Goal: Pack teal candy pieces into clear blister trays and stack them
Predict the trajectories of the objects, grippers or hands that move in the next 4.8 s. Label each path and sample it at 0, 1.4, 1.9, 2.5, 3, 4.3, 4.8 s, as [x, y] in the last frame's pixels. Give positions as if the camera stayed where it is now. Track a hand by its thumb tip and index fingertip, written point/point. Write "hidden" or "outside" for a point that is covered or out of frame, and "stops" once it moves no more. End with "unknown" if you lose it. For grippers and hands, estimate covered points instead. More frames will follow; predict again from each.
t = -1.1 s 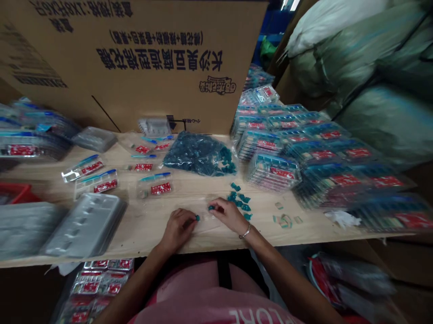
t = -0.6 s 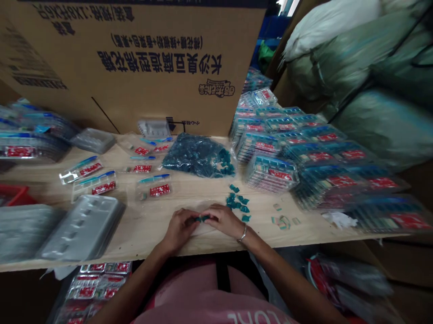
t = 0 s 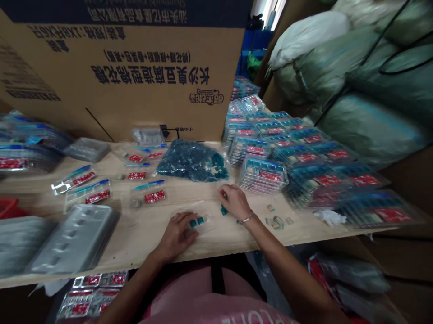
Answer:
left hand: [195, 231]/[199, 215] [196, 225]/[200, 223] [195, 225]/[200, 224] [188, 230]/[188, 215] [180, 234]/[182, 223] [143, 224]/[145, 223] [140, 200]/[143, 199]
right hand: [220, 195]/[217, 195] [208, 214]/[208, 219] [209, 217]/[206, 219] [226, 221]/[221, 220] [202, 216]/[199, 218] [178, 229]/[175, 229] [177, 228]/[173, 224]

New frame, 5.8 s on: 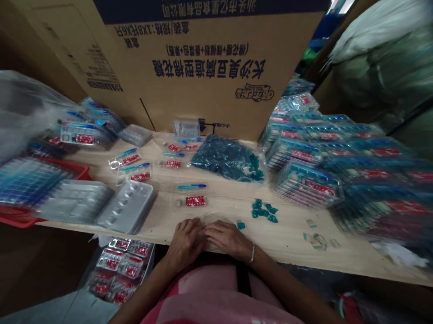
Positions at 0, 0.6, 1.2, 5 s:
clear blister tray for teal pieces: [222, 229] [226, 232] [232, 246] [389, 260]
blister tray with blue pen and red candies: [191, 197] [191, 195] [206, 204] [403, 276]
crumpled white tissue: [397, 253] [397, 253] [397, 253] outside
left hand: [202, 242]/[206, 231] [195, 228]/[194, 210] [212, 252]/[219, 245] [381, 278]/[406, 282]
right hand: [208, 239]/[203, 238] [242, 252]/[235, 239] [255, 260]/[244, 257] outside

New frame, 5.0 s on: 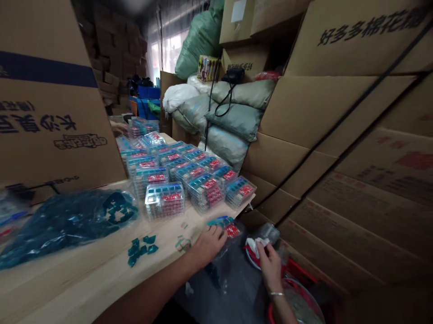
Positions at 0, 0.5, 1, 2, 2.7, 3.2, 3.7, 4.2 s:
crumpled white tissue: [257, 245] [194, 269] [92, 308] [110, 281] stops
small green and beige packet: hidden hidden hidden hidden hidden [180, 232] outside outside
left hand: [218, 242]/[224, 234] [191, 272]/[191, 247] outside unknown

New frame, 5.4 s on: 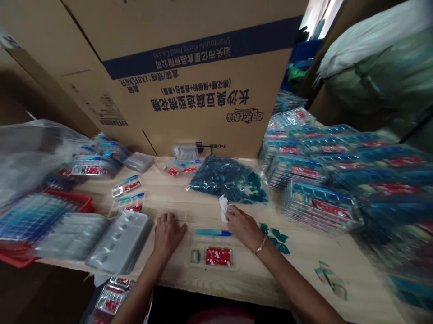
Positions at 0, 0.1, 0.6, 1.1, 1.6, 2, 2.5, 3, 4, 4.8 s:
blister tray with blue pen and red candies: [212, 250] [212, 250] [210, 227] [214, 224] stops
clear blister tray for teal pieces: [170, 225] [169, 220] hidden hidden hidden hidden hidden [229, 264] [229, 264] [233, 259]
small green and beige packet: [196, 257] [196, 257] [197, 231] [200, 227] stops
teal candy piece: hidden hidden hidden hidden [253, 258] [237, 274] [238, 281] [242, 281] [251, 282] [244, 262]
left hand: [182, 224]/[176, 219] [179, 214]/[177, 211] [178, 192]/[178, 192] [192, 253]/[191, 244] [239, 274]/[238, 260] [241, 277]/[237, 268] [240, 281]/[243, 280] [242, 310]/[247, 312] [257, 291]/[253, 298] [237, 278]/[241, 285]

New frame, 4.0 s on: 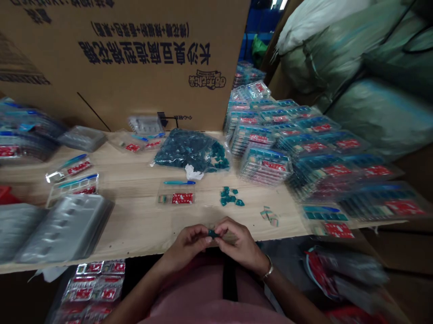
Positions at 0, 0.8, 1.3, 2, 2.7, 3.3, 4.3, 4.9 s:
teal candy piece: [212, 233] [207, 221] [212, 224] hidden hidden [215, 223] stops
teal candy piece: hidden hidden hidden [215, 222] [203, 226] [207, 224] stops
teal candy piece: hidden hidden hidden hidden hidden hidden [230, 204] [197, 226]
left hand: [215, 237]/[213, 244] [201, 234]/[205, 238] [207, 228]/[211, 228] [217, 222]/[214, 219] [201, 237]/[200, 226] [204, 228]/[207, 221] [184, 232]/[186, 222] [185, 233]/[189, 228]
right hand: [216, 239]/[215, 237] [211, 221]/[208, 223] [219, 220]/[215, 222] [217, 224]/[215, 222] [204, 232]/[206, 234] [229, 205]/[224, 205] [235, 208]/[232, 208] [204, 227]/[202, 228]

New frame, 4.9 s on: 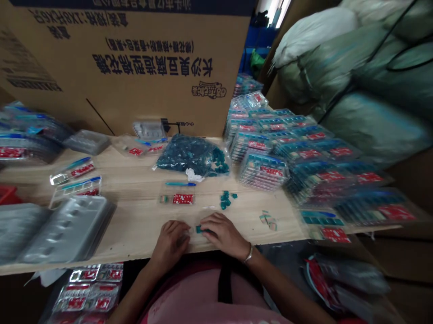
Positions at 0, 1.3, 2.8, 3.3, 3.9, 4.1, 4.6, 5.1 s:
teal candy piece: hidden [194, 252] [193, 230] stops
teal candy piece: hidden hidden [221, 199] [195, 231] [231, 211] hidden hidden hidden
teal candy piece: hidden hidden hidden hidden hidden [234, 204] [209, 229] [190, 245]
left hand: [186, 236]/[190, 231] [192, 256]/[189, 246] [182, 235]/[184, 234] [197, 237]/[193, 237] [205, 231]/[207, 221] [198, 231]/[201, 225] [209, 231]/[209, 227] [185, 249]/[184, 247]
right hand: [205, 230]/[203, 231] [200, 254]/[194, 246] [219, 200]/[215, 199] [199, 229]/[200, 230] [231, 218]/[230, 216] [231, 205]/[229, 200] [210, 235]/[204, 230] [191, 249]/[194, 247]

